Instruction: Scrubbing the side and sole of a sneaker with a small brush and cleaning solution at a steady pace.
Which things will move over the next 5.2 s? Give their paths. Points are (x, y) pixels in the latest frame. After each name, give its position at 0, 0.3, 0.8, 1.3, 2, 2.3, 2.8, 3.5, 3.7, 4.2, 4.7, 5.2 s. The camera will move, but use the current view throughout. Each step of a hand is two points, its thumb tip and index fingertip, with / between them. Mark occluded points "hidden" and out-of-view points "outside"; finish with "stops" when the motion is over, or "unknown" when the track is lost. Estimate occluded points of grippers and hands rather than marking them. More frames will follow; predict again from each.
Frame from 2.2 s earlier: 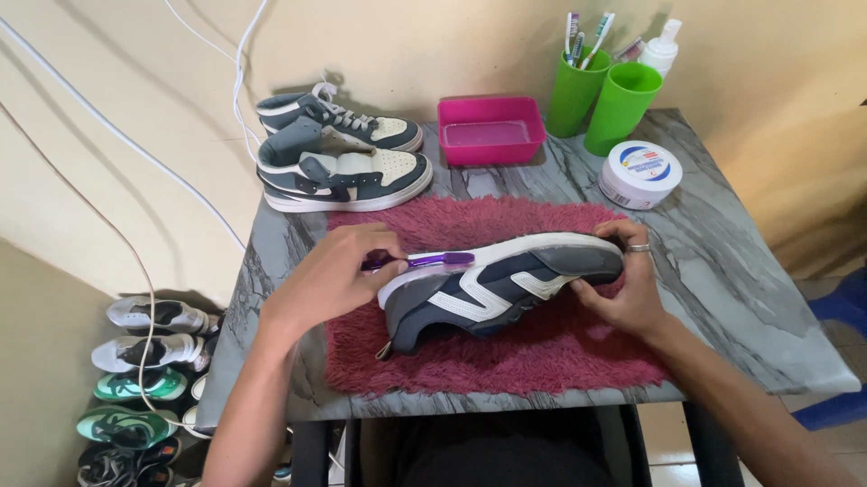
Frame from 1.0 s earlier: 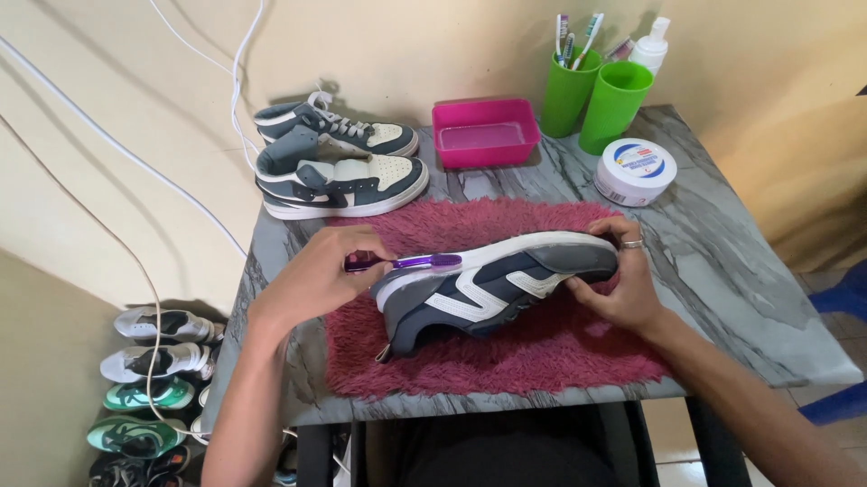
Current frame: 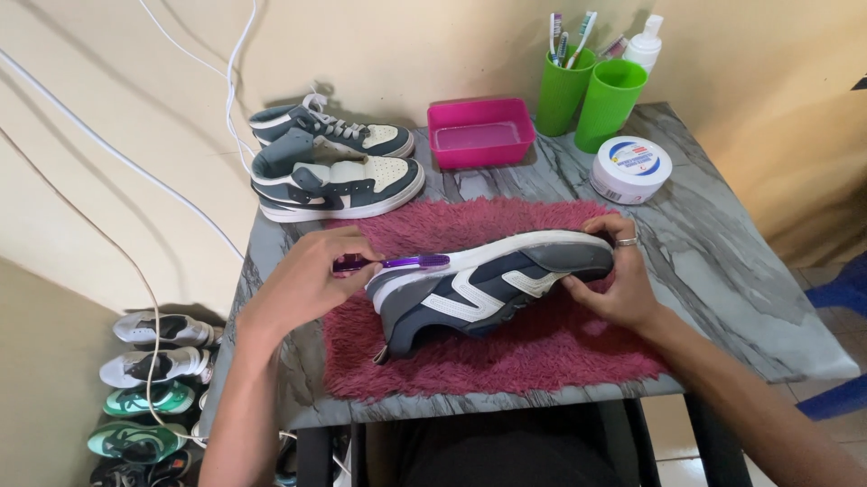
purple toothbrush: (381, 264) (403, 260) (367, 266) (353, 266) (343, 261) (378, 263) (348, 263) (360, 272) (379, 270) (348, 279) (389, 274) (389, 268)
left hand: (377, 268)/(380, 272) (402, 269)/(398, 267) (367, 265)/(365, 275) (347, 268)/(351, 276) (337, 264)/(337, 267) (375, 266)/(377, 269) (345, 263)/(342, 270) (357, 273)/(358, 279) (376, 271)/(379, 274) (343, 281)/(345, 285) (387, 276)/(383, 281) (390, 273)/(386, 272)

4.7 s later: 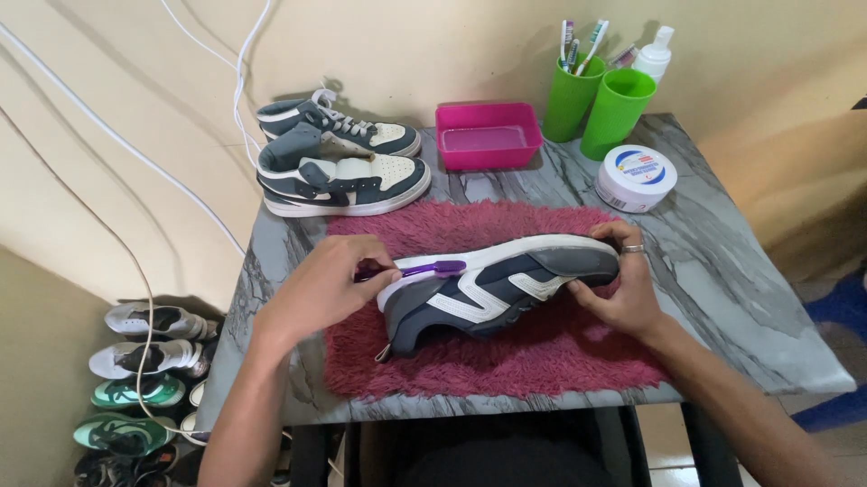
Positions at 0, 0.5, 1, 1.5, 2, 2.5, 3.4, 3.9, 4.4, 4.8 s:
purple toothbrush: (398, 272) (398, 266) (385, 268) (424, 260) (418, 261) (393, 265) (412, 263) (438, 255) (434, 259) (468, 257)
left hand: (396, 275)/(392, 279) (399, 271)/(394, 270) (380, 269)/(386, 273) (419, 269)/(422, 272) (415, 269)/(417, 270) (389, 269)/(392, 271) (413, 269)/(410, 268) (437, 263)/(435, 262) (431, 267)/(431, 267) (462, 263)/(460, 262)

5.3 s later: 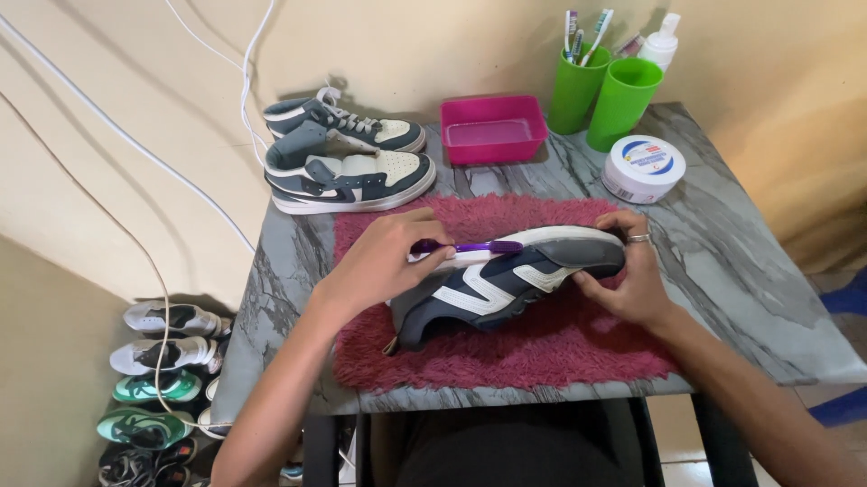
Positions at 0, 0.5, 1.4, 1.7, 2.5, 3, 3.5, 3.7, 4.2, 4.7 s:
purple toothbrush: (451, 249) (476, 243) (503, 235) (523, 240) (525, 237) (523, 233) (506, 204) (466, 158) (474, 123) (484, 131)
left hand: (451, 256)/(445, 252) (471, 250)/(467, 245) (498, 239)/(499, 237) (518, 244)/(518, 241) (520, 245)/(519, 240) (522, 240)/(520, 234) (494, 214)/(499, 210) (453, 160)/(461, 159) (459, 116)/(459, 122) (474, 127)/(473, 121)

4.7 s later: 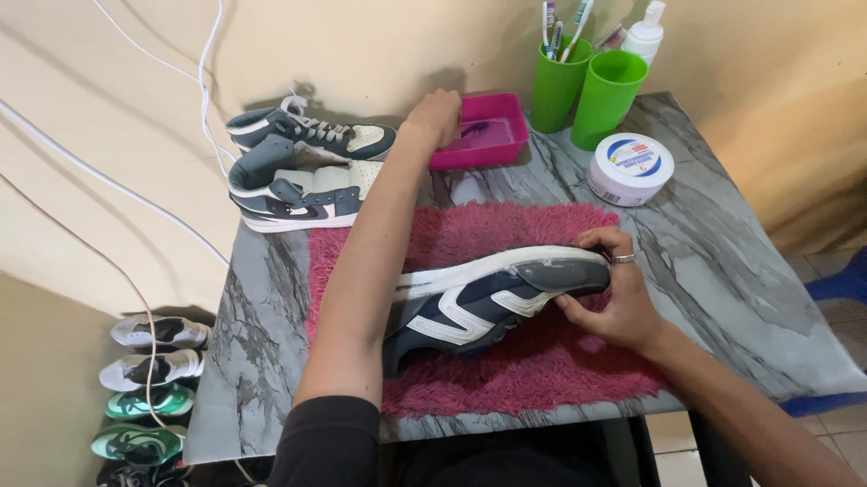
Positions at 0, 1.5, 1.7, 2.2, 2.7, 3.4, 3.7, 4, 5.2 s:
purple toothbrush: (463, 131) (517, 257) (515, 272) (525, 276) (474, 280) (440, 289) (418, 292) (450, 290) (448, 295)
left hand: (453, 127)/(451, 120) (504, 264)/(504, 256) (506, 275)/(508, 269) (516, 280)/(515, 274) (462, 287)/(464, 286) (431, 297)/(430, 292) (413, 300)/(413, 299) (438, 300)/(438, 300) (440, 305)/(439, 302)

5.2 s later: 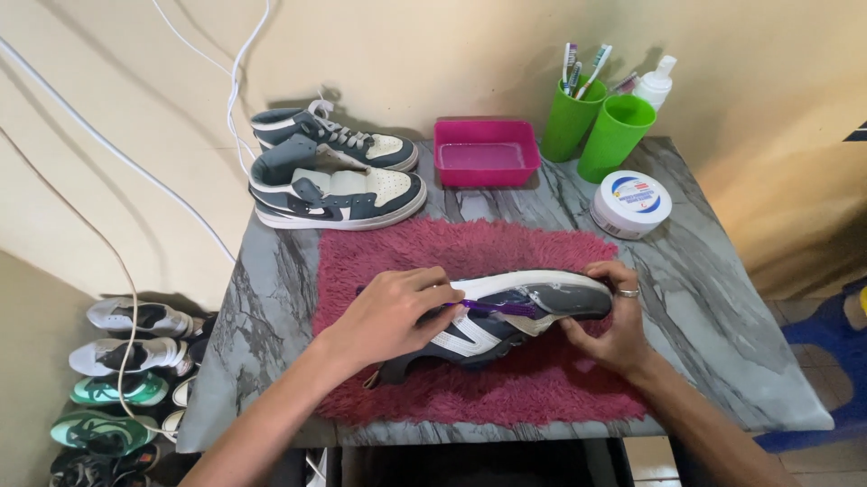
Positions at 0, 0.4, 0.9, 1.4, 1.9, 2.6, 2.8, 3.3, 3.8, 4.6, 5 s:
purple toothbrush: (462, 303) (473, 301) (471, 307) (469, 306) (462, 302) (470, 309) (480, 313) (461, 310) (430, 300) (429, 310) (434, 309)
left hand: (453, 312)/(453, 309) (463, 306)/(465, 308) (462, 311)/(464, 312) (460, 312)/(462, 310) (451, 309)/(455, 306) (455, 318)/(457, 317) (466, 321)/(468, 322) (450, 317)/(452, 314) (421, 303)/(423, 304) (423, 312)/(425, 310) (427, 313)/(429, 312)

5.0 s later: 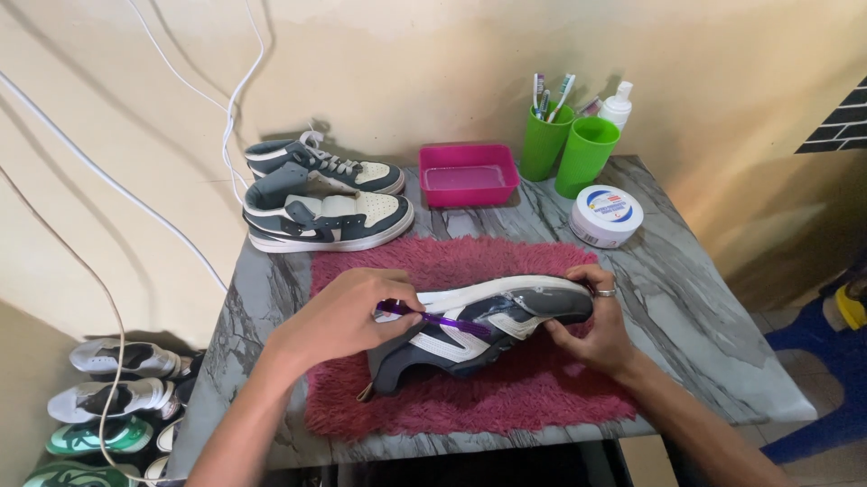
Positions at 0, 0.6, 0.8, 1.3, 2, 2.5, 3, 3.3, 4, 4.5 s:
purple toothbrush: (423, 315) (413, 319) (412, 317) (413, 316) (417, 310) (428, 305) (448, 319) (428, 311) (426, 318) (415, 219)
left hand: (416, 319)/(418, 319) (408, 319)/(410, 322) (407, 316)/(411, 319) (407, 317)/(411, 321) (412, 312)/(416, 315) (414, 304)/(414, 313) (432, 322)/(437, 329) (414, 315)/(415, 324) (415, 318)/(419, 325) (410, 229)/(419, 233)

